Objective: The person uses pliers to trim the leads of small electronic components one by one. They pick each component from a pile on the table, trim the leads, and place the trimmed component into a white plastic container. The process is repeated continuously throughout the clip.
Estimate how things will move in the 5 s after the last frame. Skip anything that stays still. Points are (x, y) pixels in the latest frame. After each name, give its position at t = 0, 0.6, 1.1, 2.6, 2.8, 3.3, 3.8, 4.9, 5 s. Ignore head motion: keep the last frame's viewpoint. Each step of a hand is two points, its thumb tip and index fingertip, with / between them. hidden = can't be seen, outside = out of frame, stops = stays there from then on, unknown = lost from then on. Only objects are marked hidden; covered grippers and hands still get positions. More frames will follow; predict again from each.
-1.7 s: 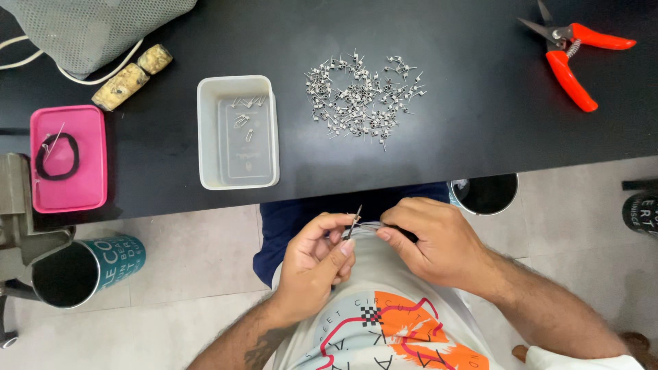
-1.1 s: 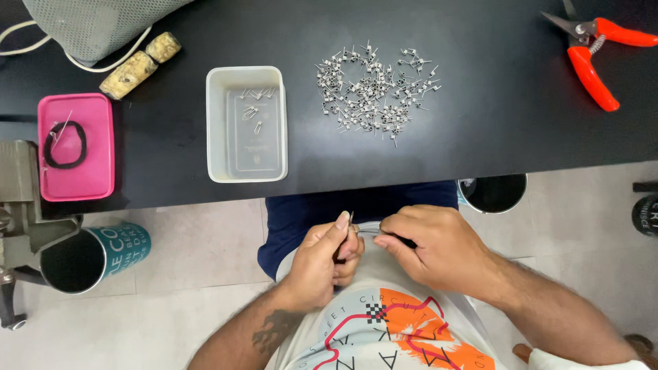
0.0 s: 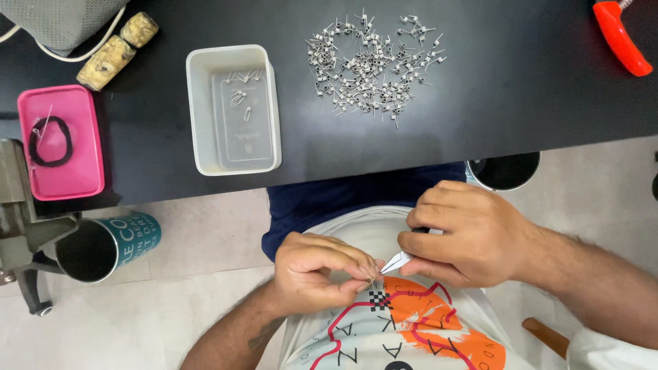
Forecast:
black-handled needle-nose pliers: (416, 250) (418, 260) (422, 256) (419, 261) (420, 254) (415, 264) (417, 262) stops
thin metal rod tool with black handle: (360, 277) (373, 280) (373, 278) (372, 275) (372, 274) (370, 271) stops
left hand: (372, 283)/(366, 276) (382, 303)/(375, 289) (381, 286)/(373, 283) (373, 280)/(374, 280) (373, 281)/(372, 267) (377, 289)/(372, 283) (377, 284)/(374, 280) stops
right hand: (403, 271)/(408, 246) (405, 282)/(406, 251) (413, 274)/(411, 247) (401, 278)/(408, 250) (406, 270)/(410, 242) (393, 281)/(405, 250) (402, 280)/(409, 248) (398, 275)/(408, 245) (396, 278)/(406, 245)

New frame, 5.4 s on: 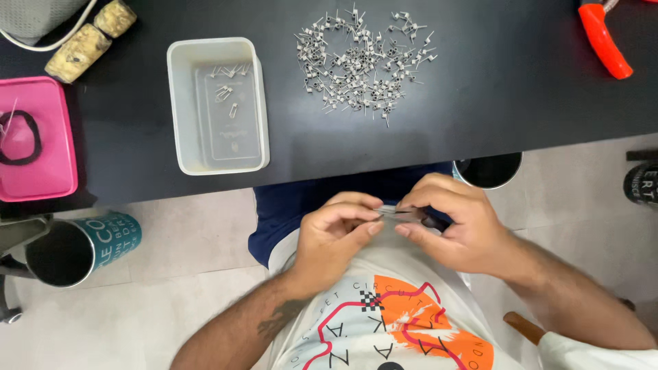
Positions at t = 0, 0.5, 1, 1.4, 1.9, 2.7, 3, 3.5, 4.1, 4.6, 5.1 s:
black-handled needle-nose pliers: (424, 218) (412, 197) (414, 201) (410, 200) (405, 198) (406, 218) (498, 84) (498, 74) stops
red-handled snips: (605, 21) (605, 21) (605, 21) (605, 21) (605, 21) (605, 21) (605, 21) outside (448, 223) (417, 215) (404, 204)
thin metal rod tool with black handle: (356, 224) (347, 206) (354, 212) (352, 210) (353, 208) (333, 226) (331, 217) (338, 209) (360, 189) (377, 182) (378, 186)
small metal coil with wire leads: (382, 215) (363, 176) (372, 194) (365, 189) (363, 188) (364, 209) (360, 196) (362, 190) (357, 147) (374, 146) (387, 153)
left hand: (378, 224)/(376, 215) (357, 205)/(360, 174) (361, 217)/(367, 191) (361, 218)/(359, 190) (359, 212)/(359, 183) (345, 234)/(361, 207) (337, 224)/(356, 197) (344, 223)/(358, 188) (369, 190)/(360, 154) (385, 187)/(379, 152) (389, 187)/(389, 153)
right hand: (396, 225)/(401, 213) (395, 194)/(398, 183) (399, 204)/(405, 186) (389, 204)/(403, 179) (387, 201)/(394, 182) (367, 221)/(368, 216) (492, 105)/(501, 70) (587, 31)/outside (419, 227)/(388, 189) (402, 227)/(373, 189) (402, 212)/(388, 158)

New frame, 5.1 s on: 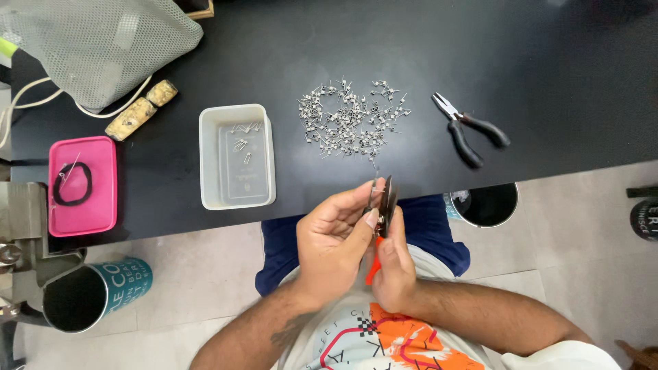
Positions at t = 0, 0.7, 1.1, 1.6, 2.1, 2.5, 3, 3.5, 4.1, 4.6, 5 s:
black-handled needle-nose pliers: (465, 125) (465, 125) (463, 128) (427, 121) (470, 119) (461, 159) (418, 225) (399, 253) (387, 246) (385, 251) (381, 263)
red-handled snips: (381, 226) (519, 76) (528, 83) stops
thin metal rod tool with black handle: (365, 216) (340, 225) (324, 231) (351, 266) (352, 260) (350, 253) (353, 251) (334, 264) (340, 264) (331, 259) (323, 277)
small metal coil with wire leads: (374, 190) hidden hidden hidden hidden hidden (225, 144) stops
small metal coil with wire leads: hidden hidden hidden (403, 121) (431, 121) (410, 161) (376, 231) (341, 236) (344, 237) (340, 246) (339, 256)
left hand: (374, 217)/(373, 189) (156, 167)/(196, 103) (335, 236)/(355, 211) (367, 268)/(380, 252) (368, 260)/(380, 244) (369, 251)/(376, 234) (368, 253)/(376, 237) (344, 264)/(338, 237) (345, 260)/(345, 241) (340, 252)/(332, 256) (337, 248)/(321, 288)
right hand: (388, 238)/(376, 195) (495, 92)/(527, 84) (465, 148)/(475, 120) (411, 121)/(414, 115) (439, 122)/(445, 116) (417, 156)/(417, 157) (383, 227)/(384, 224) (402, 259)/(377, 259) (374, 244)/(370, 246) (371, 253)/(380, 254) (365, 270)/(378, 267)

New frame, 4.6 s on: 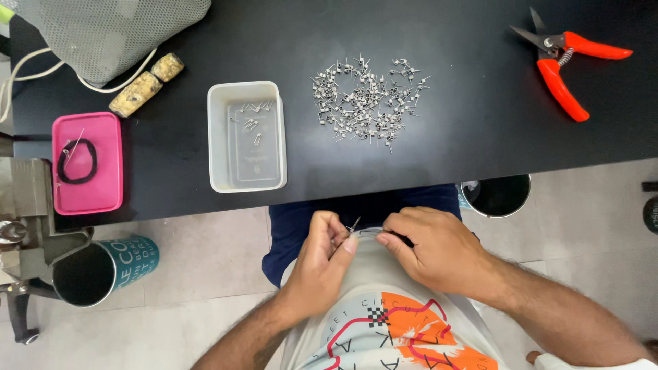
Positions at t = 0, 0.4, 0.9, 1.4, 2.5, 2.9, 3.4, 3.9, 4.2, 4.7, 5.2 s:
black-handled needle-nose pliers: (397, 236) (393, 249) (401, 226) (403, 232) (399, 226) (396, 235) (399, 242) (406, 247) (403, 256) (404, 267) (419, 247)
thin metal rod tool with black handle: (340, 243) (332, 262) (348, 240) (354, 250) (348, 251) (340, 247) (351, 255) (347, 274) (350, 283) (361, 284) (366, 283)
small metal coil with wire leads: (351, 230) (349, 240) (361, 219) (373, 237) (360, 219) (350, 228) (354, 241) (369, 271) (370, 281) (369, 290) (372, 293)
left hand: (351, 236)/(342, 240) (347, 232)/(330, 272) (355, 247)/(362, 224) (365, 252)/(377, 235) (354, 248)/(360, 221) (346, 249)/(335, 234) (343, 243)/(357, 253) (369, 277)/(365, 270) (366, 293)/(365, 281) (364, 296)/(358, 289) (371, 294)/(366, 288)
right hand: (382, 238)/(391, 239) (376, 256)/(389, 253) (384, 225)/(387, 231) (376, 227)/(371, 230) (385, 228)/(381, 221) (379, 237)/(384, 234) (382, 245)/(389, 237) (396, 262)/(395, 242) (391, 271)/(394, 250) (394, 284)/(396, 256) (407, 260)/(405, 240)

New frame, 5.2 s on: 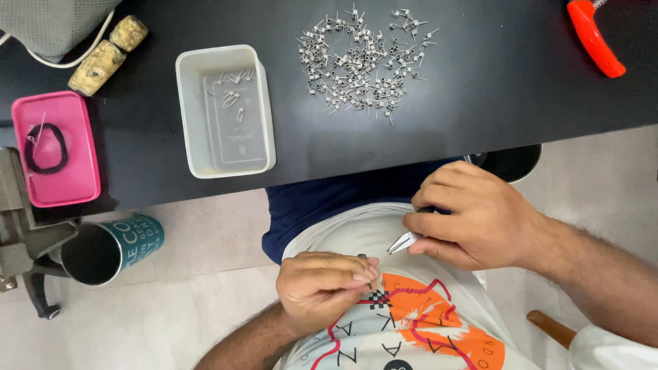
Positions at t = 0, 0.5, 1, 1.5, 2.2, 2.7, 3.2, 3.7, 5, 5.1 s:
black-handled needle-nose pliers: (424, 230) (414, 254) (416, 250) (413, 250) (414, 246) (406, 260) (406, 257) (409, 259) (430, 212) (440, 200)
thin metal rod tool with black handle: (366, 274) (363, 275) (364, 273) (362, 272) (363, 271) (362, 270) (363, 269) (362, 267) (370, 224) (376, 245)
small metal coil with wire leads: (373, 285) (371, 278) (369, 283) (368, 281) (367, 278) (368, 284) (370, 284) (372, 283) (400, 210) (403, 211)
left hand: (372, 286)/(366, 280) (374, 283)/(364, 283) (364, 284)/(361, 275) (366, 281)/(363, 281) (366, 279)/(364, 268) (370, 288)/(365, 283) (369, 285)/(366, 281) (371, 283)/(367, 280) (401, 225)/(401, 214) (399, 237)/(403, 209)
right hand: (410, 250)/(409, 226) (403, 270)/(400, 247) (405, 272)/(407, 245) (402, 268)/(403, 243) (401, 263)/(405, 239) (385, 284)/(397, 250) (387, 283)/(399, 246) (390, 283)/(402, 247) (397, 214)/(402, 211) (406, 196)/(413, 200)

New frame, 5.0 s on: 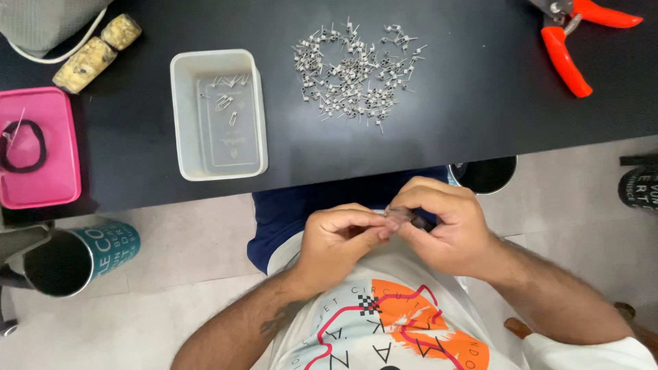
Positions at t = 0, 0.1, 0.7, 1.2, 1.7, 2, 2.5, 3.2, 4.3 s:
black-handled needle-nose pliers: (417, 219) (427, 207) (400, 202) (399, 208) (394, 206) (392, 209) (381, 229) (417, 219) (459, 189)
thin metal rod tool with black handle: (359, 231) (365, 251) (346, 218) (347, 220) (345, 215) (346, 217) (311, 236) (179, 144) (362, 224)
small metal coil with wire leads: (389, 217) (392, 217) (361, 193) (359, 201) (353, 196) (355, 198) (341, 221) hidden hidden
left hand: (389, 232)/(390, 221) (388, 244)/(392, 216) (356, 219)/(360, 188) (356, 226)/(356, 201) (353, 221)/(352, 193) (355, 224)/(354, 196) (322, 241)/(342, 217) (168, 151)/(194, 75) (372, 221)/(388, 204)
right hand: (386, 220)/(391, 218) (395, 204)/(402, 207) (384, 200)/(389, 186) (384, 211)/(393, 188) (377, 208)/(386, 186) (373, 211)/(386, 189) (358, 237)/(350, 229) (410, 227)/(396, 228) (414, 198)/(418, 185)

